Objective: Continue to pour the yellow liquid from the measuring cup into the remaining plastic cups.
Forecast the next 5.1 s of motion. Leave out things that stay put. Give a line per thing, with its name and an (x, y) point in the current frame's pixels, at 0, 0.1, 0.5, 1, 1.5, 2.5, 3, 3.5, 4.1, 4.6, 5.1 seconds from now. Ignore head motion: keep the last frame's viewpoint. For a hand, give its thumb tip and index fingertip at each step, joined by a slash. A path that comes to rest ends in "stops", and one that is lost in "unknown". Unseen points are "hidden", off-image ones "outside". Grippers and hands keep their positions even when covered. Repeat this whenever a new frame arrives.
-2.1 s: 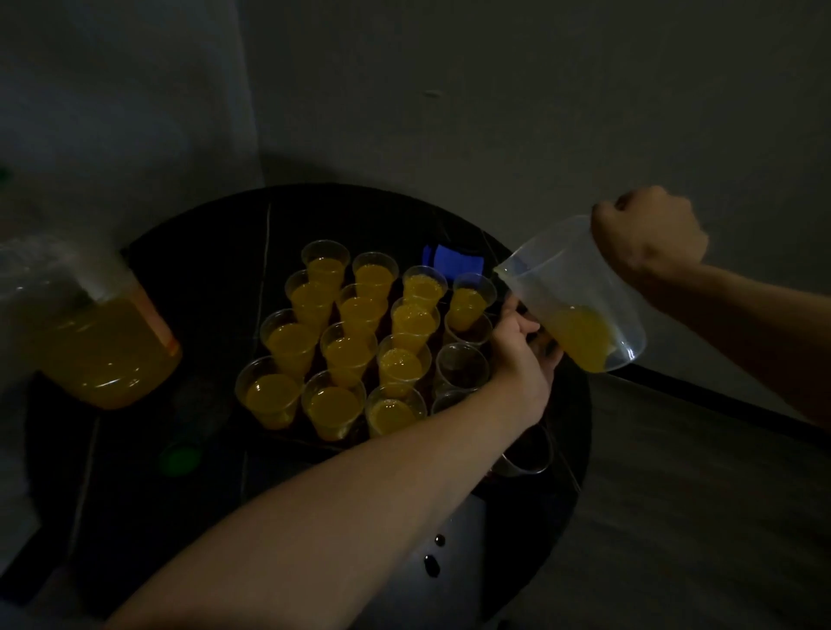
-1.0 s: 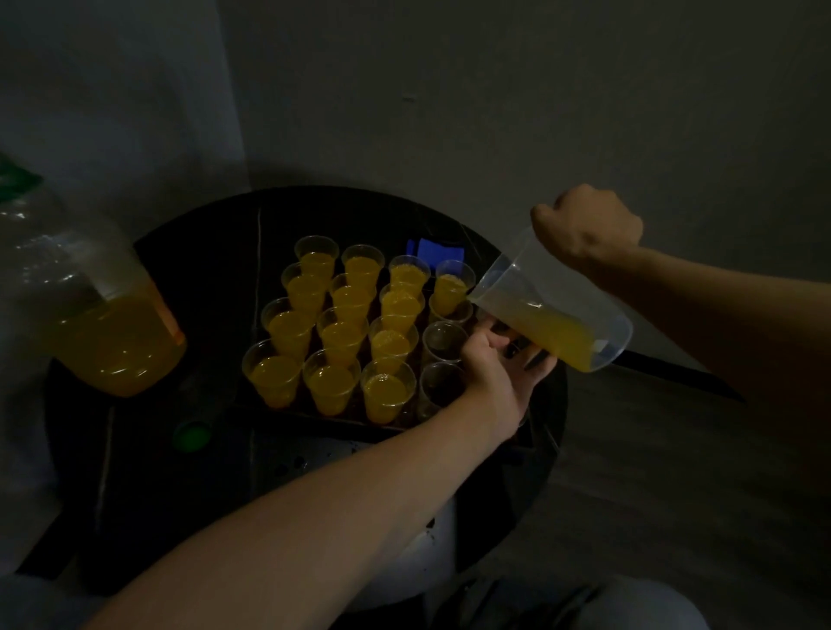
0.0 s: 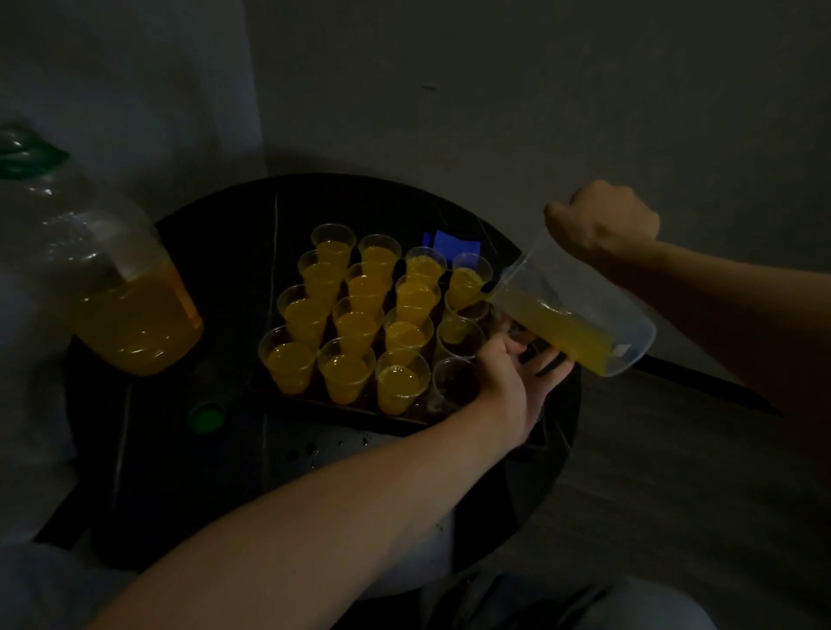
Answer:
clear plastic measuring cup: (574, 309) (577, 308) (582, 307) (580, 305) (569, 307) (581, 346) (573, 349) (569, 343) (571, 328) (559, 310) (547, 298)
left hand: (528, 342)/(528, 307) (527, 340)/(528, 306) (523, 333)/(532, 306) (519, 325)/(534, 305) (522, 331)/(526, 300) (531, 375)/(541, 341) (524, 381)/(534, 350) (521, 379)/(523, 341) (506, 341)/(535, 327) (499, 324)/(522, 319) (494, 310)/(513, 303)
right hand: (557, 200)/(574, 233) (560, 197)/(576, 232) (563, 198)/(580, 230) (564, 194)/(580, 222) (573, 201)/(586, 234) (585, 228)/(597, 269) (553, 232)/(572, 271) (540, 226)/(566, 264) (518, 207)/(554, 243) (491, 201)/(530, 230) (478, 188)/(521, 213)

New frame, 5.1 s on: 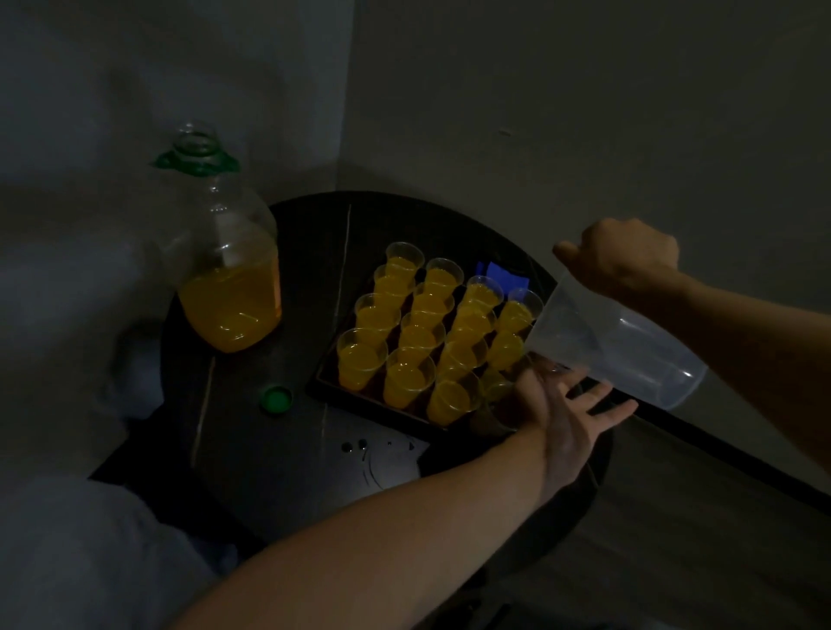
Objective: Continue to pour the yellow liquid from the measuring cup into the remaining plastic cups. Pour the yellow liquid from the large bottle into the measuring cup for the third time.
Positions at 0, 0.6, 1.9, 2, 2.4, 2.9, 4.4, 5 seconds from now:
clear plastic measuring cup: (614, 344) (537, 217) (317, 211) (322, 219) (326, 224) (308, 238) stops
large clear bottle with green handle: (221, 251) (221, 251) (221, 251) (221, 251) (221, 251) (221, 251) (228, 254) (192, 222)
left hand: (561, 347)/(577, 343) (501, 255)/(489, 210) (351, 270)/(294, 218) (355, 275)/(300, 227) (352, 280)/(298, 237) (326, 314)/(290, 253) (248, 305)/(175, 245) (206, 256)/(133, 145)
right hand: (561, 236)/(597, 264) (617, 125)/(607, 171) (372, 166)/(359, 174) (377, 177)/(363, 185) (374, 184)/(364, 197) (339, 135)/(343, 132) (185, 119)/(186, 122) (281, 89)/(282, 99)

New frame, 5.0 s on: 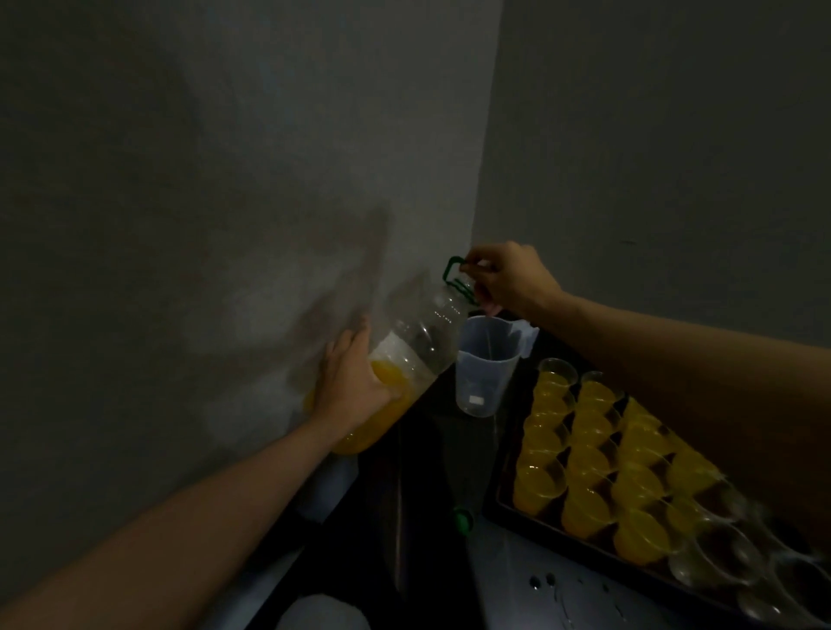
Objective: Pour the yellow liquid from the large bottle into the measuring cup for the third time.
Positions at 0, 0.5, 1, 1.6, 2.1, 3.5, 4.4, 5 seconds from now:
large clear bottle with green handle: (393, 365) (403, 364) (399, 369) (395, 359) (393, 351) (392, 331) (388, 320) (387, 317)
left hand: (406, 392)/(359, 314) (415, 392)/(383, 311) (409, 393)/(393, 313) (410, 385)/(402, 316) (404, 379)/(401, 311) (397, 360)/(407, 295) (390, 351)/(408, 290) (389, 346)/(409, 285)
right hand: (468, 265)/(465, 270) (495, 290)/(488, 292) (500, 314)/(491, 313) (508, 319)/(495, 320) (508, 317)/(493, 327) (496, 300)/(489, 326) (499, 312)/(487, 322) (497, 311)/(487, 318)

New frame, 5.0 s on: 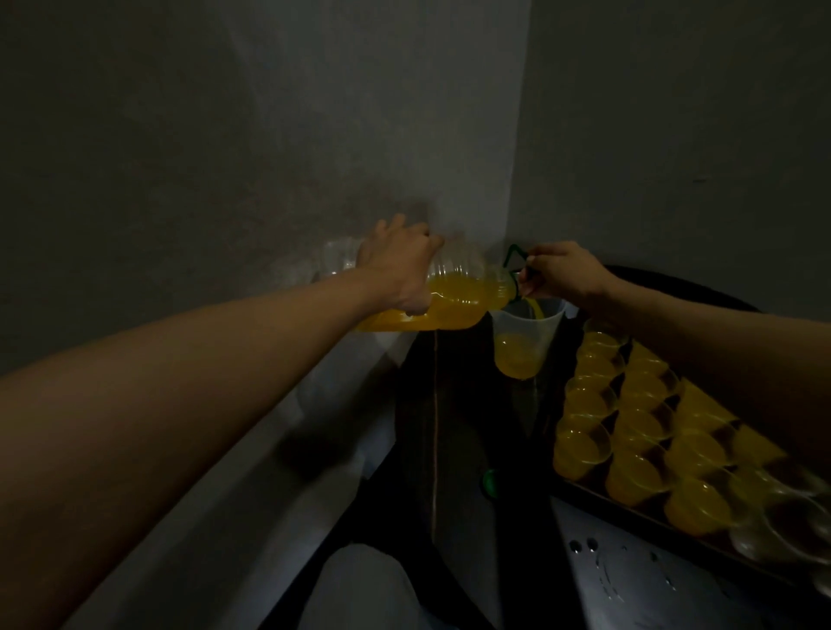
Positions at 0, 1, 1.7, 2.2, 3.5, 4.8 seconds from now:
large clear bottle with green handle: (415, 279) (412, 264) (413, 254) (411, 248) (427, 234) (454, 300)
left hand: (416, 308)/(436, 243) (411, 282)/(436, 230) (424, 275)/(441, 216) (427, 271)/(445, 209) (425, 248)/(466, 197) (470, 340)/(434, 267)
right hand: (534, 266)/(522, 275) (535, 265)/(520, 271) (530, 276)/(518, 267) (537, 278)/(520, 266) (540, 298)/(531, 272) (575, 247)/(560, 228)

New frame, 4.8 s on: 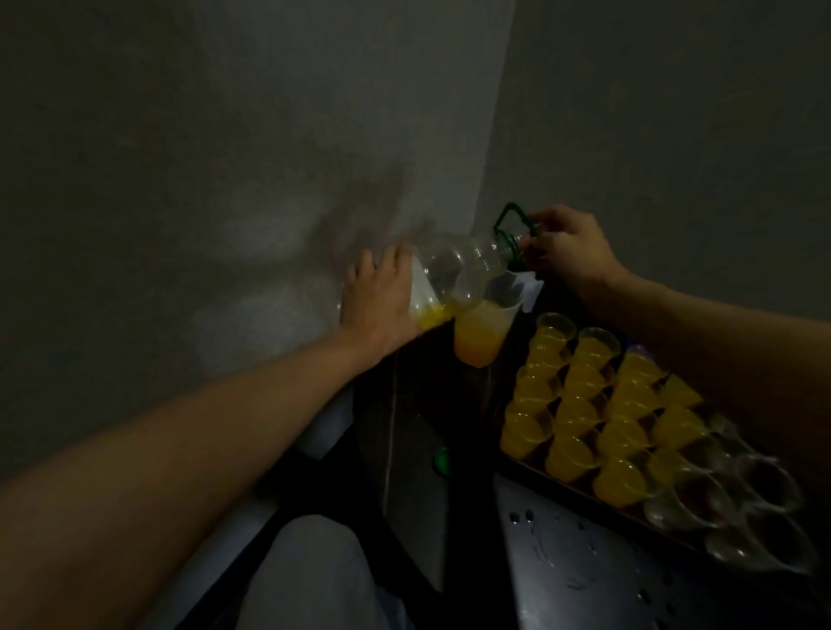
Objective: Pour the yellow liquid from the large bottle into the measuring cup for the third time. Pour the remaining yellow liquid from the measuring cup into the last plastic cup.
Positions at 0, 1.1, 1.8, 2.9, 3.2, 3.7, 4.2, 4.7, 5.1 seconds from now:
clear plastic measuring cup: (487, 318) (487, 318) (487, 318) (493, 303) (489, 301) (504, 275) (672, 243) outside outside
large clear bottle with green handle: (423, 283) (423, 326) stops
left hand: (435, 323)/(406, 250) (459, 372)/(382, 329) (521, 397)/(499, 343) (528, 350)/(462, 316) (526, 343)/(454, 314) (536, 315)/(459, 286) (669, 312)/(581, 242) outside/(820, 372) outside
right hand: (539, 242)/(526, 222) (632, 271)/(588, 245) (564, 246)/(562, 239) (523, 298)/(520, 285) (522, 303)/(513, 300) (533, 283)/(521, 276) (706, 267)/(682, 229) outside outside

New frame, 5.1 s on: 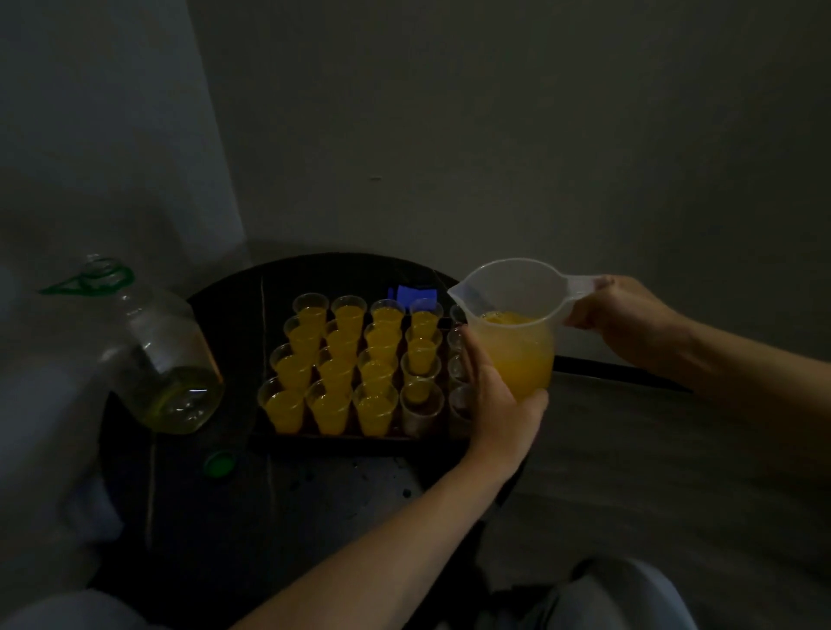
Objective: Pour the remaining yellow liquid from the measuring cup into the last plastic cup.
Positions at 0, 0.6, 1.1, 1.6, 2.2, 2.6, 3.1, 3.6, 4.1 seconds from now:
clear plastic measuring cup: (512, 325) (520, 346) (514, 358) (511, 363) (512, 365) (508, 364) (506, 365) (505, 365) (500, 356)
left hand: (546, 396)/(460, 318) (539, 410)/(475, 347) (532, 416)/(479, 353) (528, 407)/(481, 353) (525, 408)/(487, 364) (516, 411)/(485, 365) (510, 409)/(485, 373) (509, 411)/(486, 372) (507, 400)/(478, 357)
right hand: (571, 319)/(553, 303) (576, 328)/(561, 326) (553, 328)/(549, 327) (539, 322)/(536, 326) (529, 323)/(529, 326) (518, 319)/(522, 325) (520, 323)/(521, 325) (521, 325)/(523, 323) (517, 309)/(516, 316)

